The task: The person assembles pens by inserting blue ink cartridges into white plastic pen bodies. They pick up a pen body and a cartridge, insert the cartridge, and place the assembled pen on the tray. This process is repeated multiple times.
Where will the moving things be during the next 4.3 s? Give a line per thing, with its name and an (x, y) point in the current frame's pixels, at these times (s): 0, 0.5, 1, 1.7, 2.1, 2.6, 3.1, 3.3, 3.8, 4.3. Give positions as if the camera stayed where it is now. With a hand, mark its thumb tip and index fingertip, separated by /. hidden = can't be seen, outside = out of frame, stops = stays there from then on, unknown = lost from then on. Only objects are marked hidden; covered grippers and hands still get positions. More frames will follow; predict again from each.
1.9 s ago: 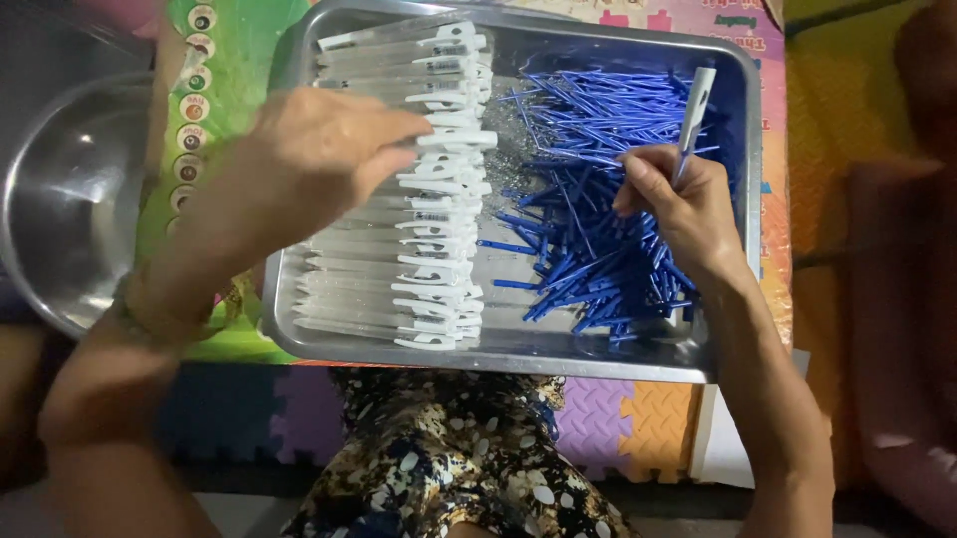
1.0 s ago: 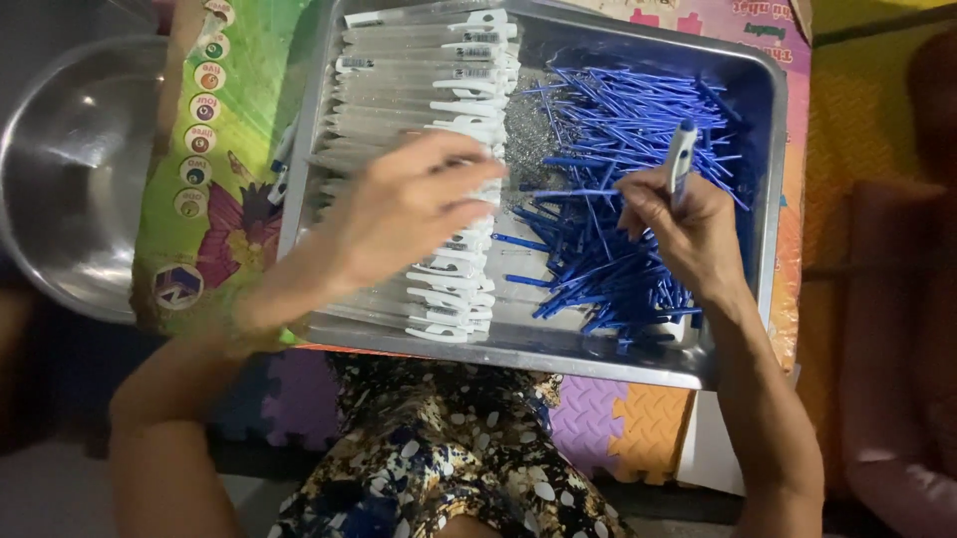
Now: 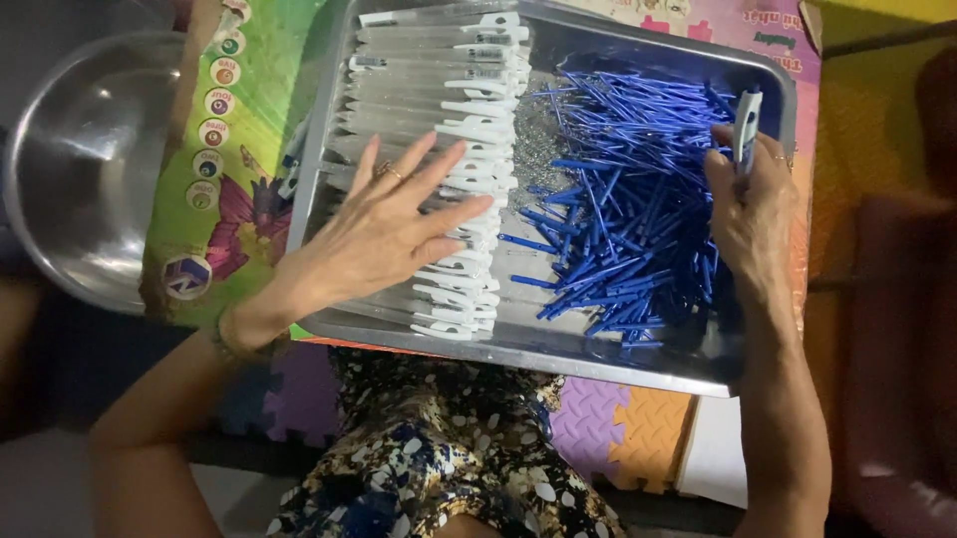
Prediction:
clear pen with white clip and blue button: (743, 140) (749, 141) (754, 147) (804, 138) (615, 226) (564, 220) (745, 205) (738, 197) (722, 198) (608, 300)
clear pen body with white clip: hidden hidden (293, 158) (260, 108) (498, 161) (526, 143) (549, 184) (550, 189) stops
blue plastic pen plunger: hidden hidden hidden (243, 187) (333, 144) (494, 66) (569, 85) (577, 95) (584, 106) (595, 99)
left hand: (455, 243)/(492, 197) (356, 157)/(357, 93) (300, 190)/(296, 144) (250, 162)/(258, 137) (431, 207)/(474, 176) (537, 180)/(554, 143) (557, 191)/(578, 157) (560, 199)/(584, 173) (563, 216)/(581, 171) (565, 200)/(582, 173)
right hand: (716, 157)/(712, 128) (715, 159)/(706, 136) (715, 161)/(708, 136) (750, 150)/(712, 158) (581, 184)/(607, 109) (558, 221)/(556, 200) (615, 170)/(634, 168) (606, 173)/(631, 175) (584, 178)/(610, 177) (564, 204)/(560, 210)

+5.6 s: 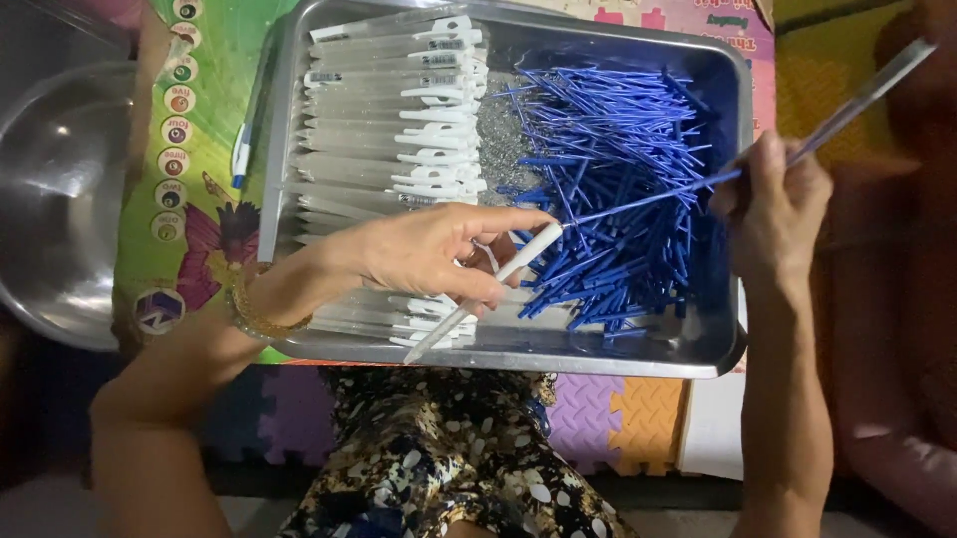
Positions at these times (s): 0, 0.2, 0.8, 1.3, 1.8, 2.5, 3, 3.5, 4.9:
clear pen with white clip and blue button: (837, 120) (828, 135) (832, 145) (690, 83) (693, 96) (721, 87) (726, 81) (736, 64) (699, 83)
clear pen body with white clip: (483, 293) (477, 296) (452, 286) (437, 281) (426, 184) (409, 132) hidden hidden hidden
thin blue ink cartridge: (631, 205) (630, 211) (594, 185) (575, 176) hidden hidden hidden hidden hidden
blue plastic pen plunger: (724, 176) (717, 187) (710, 196) hidden hidden hidden hidden hidden hidden
left hand: (503, 299)/(554, 218) (500, 298)/(558, 229) (472, 291)/(526, 216) (452, 287)/(511, 211) (430, 197)/(456, 156) (416, 138)/(437, 111) (393, 122)/(414, 87) (416, 132)/(428, 76) (216, 148)/(219, 156)
right hand: (769, 133)/(741, 177) (753, 150)/(727, 186) (757, 159)/(743, 194) (635, 126)/(628, 148) (642, 126)/(628, 142) (664, 121)/(653, 131) (667, 112)/(653, 131) (698, 101)/(695, 115) (693, 116)/(702, 115)

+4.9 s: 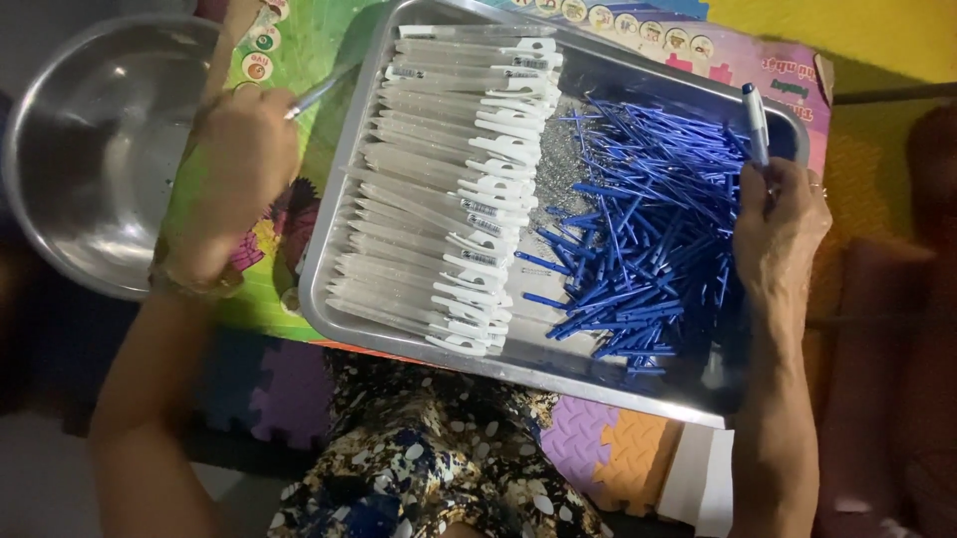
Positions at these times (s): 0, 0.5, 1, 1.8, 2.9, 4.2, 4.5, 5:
clear pen with white clip and blue button: (760, 142) (699, 142) (647, 179) (762, 216) (759, 225) (891, 112) (767, 189) (684, 158)
clear pen body with white clip: (307, 100) (454, 115) (587, 159) (587, 189) (584, 203) (559, 266) (562, 238) (616, 207)
blue plastic pen plunger: hidden (397, 54) (596, 65) (629, 113) (634, 126) (796, 140) hidden hidden
left hand: (282, 122)/(283, 130) (449, 107)/(437, 102) (588, 182)/(609, 122) (595, 216)/(610, 179) (594, 225)/(602, 191) (576, 280)/(616, 211) (576, 254)/(611, 200) (572, 200)/(582, 197)
right hand: (749, 172)/(756, 172) (679, 181)/(656, 167) (595, 214)/(608, 217) (646, 189)/(673, 186) (643, 192)/(669, 195) (872, 107)/(825, 122) (730, 225)/(735, 235) (637, 170)/(615, 191)

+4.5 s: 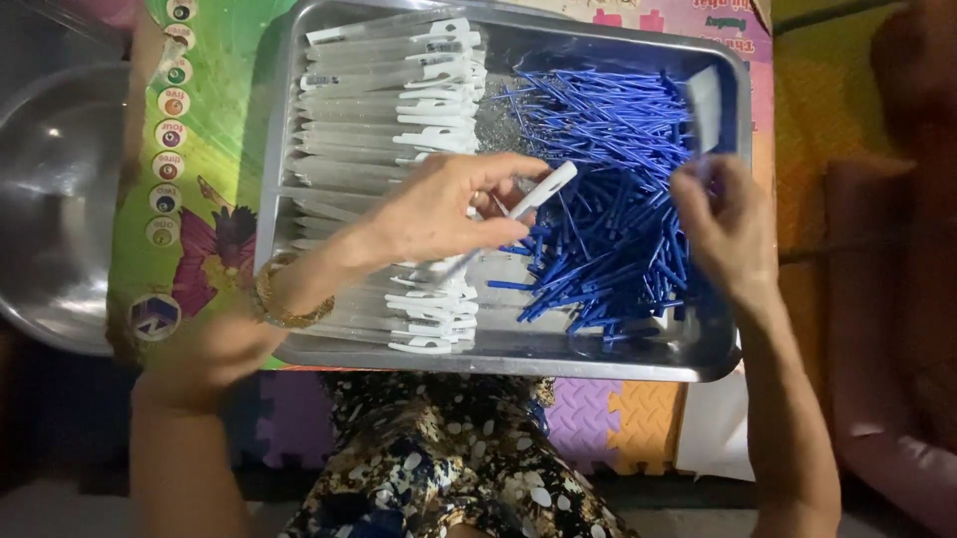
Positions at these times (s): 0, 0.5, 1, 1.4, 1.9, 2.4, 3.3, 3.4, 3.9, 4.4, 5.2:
clear pen with white clip and blue button: (707, 134) (613, 118) (615, 126) (657, 110) (609, 144) (669, 129) (712, 81) (710, 83) (710, 85) (716, 90) (650, 124)
clear pen body with white clip: (504, 221) (554, 180) (486, 128) (454, 100) (374, 152) hidden hidden hidden hidden hidden hidden
clear pen body with white clip: hidden hidden hidden hidden hidden hidden hidden hidden hidden (154, 118) (216, 112)
clear pen with white clip and dark button: hidden hidden hidden hidden hidden hidden hidden hidden hidden (164, 249) (213, 213)
thin blue ink cartridge: hidden hidden (544, 172) (548, 151) (555, 164) (556, 182) hidden hidden hidden hidden hidden
left hand: (522, 235)/(549, 174) (512, 181)/(521, 175) (412, 105)/(426, 165) (349, 55)/(369, 121) (394, 177)/(394, 138) (506, 210)/(512, 154) (248, 65)/(246, 78) (211, 103)/(222, 104) (283, 169)/(299, 150) (158, 150)/(158, 163) (229, 131)/(233, 120)
right hand: (677, 178)/(685, 187) (568, 139)/(552, 164) (560, 174)/(547, 176) (596, 150)/(584, 147) (590, 159)/(592, 149) (608, 158)/(605, 146) (683, 103)/(677, 84) (681, 105)/(675, 88) (680, 110)/(674, 95) (671, 115)/(651, 110) (610, 152)/(592, 144)

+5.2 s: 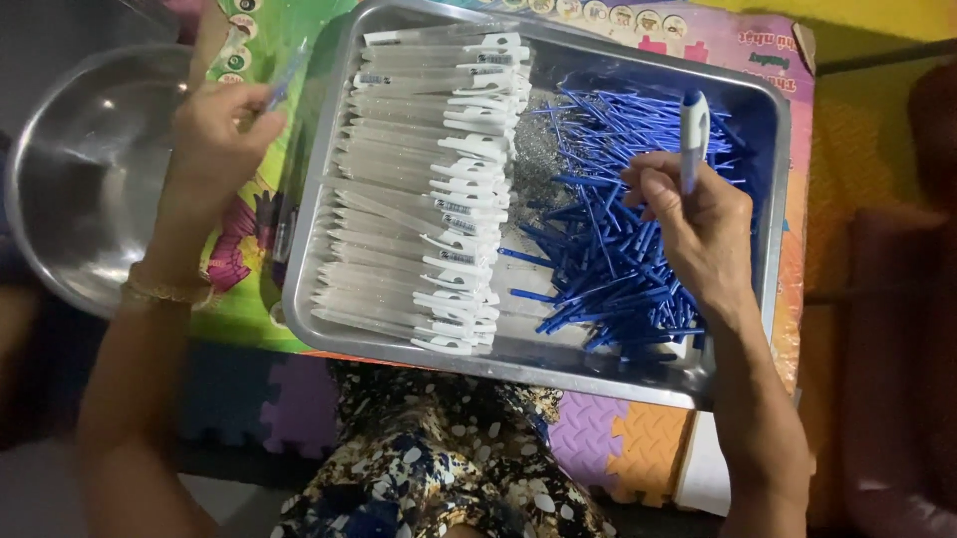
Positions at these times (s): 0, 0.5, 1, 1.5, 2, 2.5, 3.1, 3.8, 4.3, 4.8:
clear pen with white clip and blue button: (691, 152) (666, 116) (674, 118) (728, 178) (725, 200) (725, 210) (671, 281) (796, 128) (782, 170) (717, 183)
clear pen body with white clip: (269, 102) (502, 200) (559, 216) (549, 206) (547, 208) (549, 208) (546, 205) (561, 256) (570, 199) (551, 174)
blue plastic pen plunger: hidden hidden (635, 138) (596, 114) (591, 121) (586, 112) (578, 113) (663, 199) hidden hidden
left hand: (280, 121)/(283, 111) (493, 207)/(515, 201) (554, 247)/(570, 183) (548, 228)/(576, 171) (560, 223)/(574, 182) (561, 217)/(574, 186) (565, 222)/(566, 186) (573, 276)/(598, 246) (550, 185)/(531, 207) (522, 170)/(531, 167)
right hand: (648, 176)/(631, 167) (622, 158)/(582, 135) (617, 153)/(595, 139) (676, 144)/(656, 167) (588, 185)/(623, 186) (589, 180)/(613, 184) (566, 203)/(587, 214) (703, 161)/(694, 193) (764, 200)/(790, 181) (646, 217)/(628, 231)

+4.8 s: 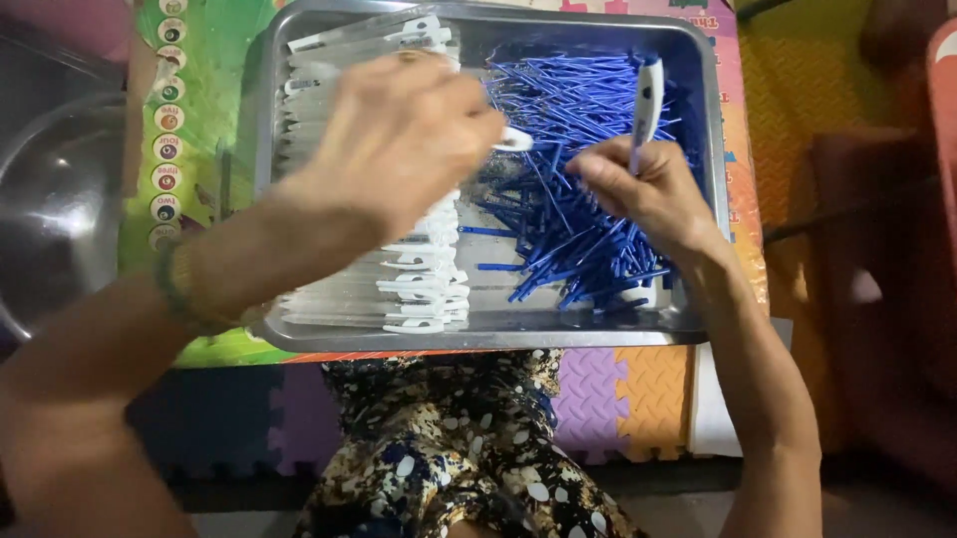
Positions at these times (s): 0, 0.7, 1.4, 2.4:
clear pen with white clip and blue button: (643, 120) (636, 200) (628, 219) (705, 175)
clear pen body with white clip: (481, 138) (468, 127) (544, 175) (383, 52)
left hand: (454, 140)/(461, 134) (466, 157)/(501, 151) (547, 219)/(523, 214) (409, 94)/(433, 56)
right hand: (584, 166)/(572, 183) (643, 211)/(641, 199) (644, 226)/(640, 216) (683, 205)/(698, 178)

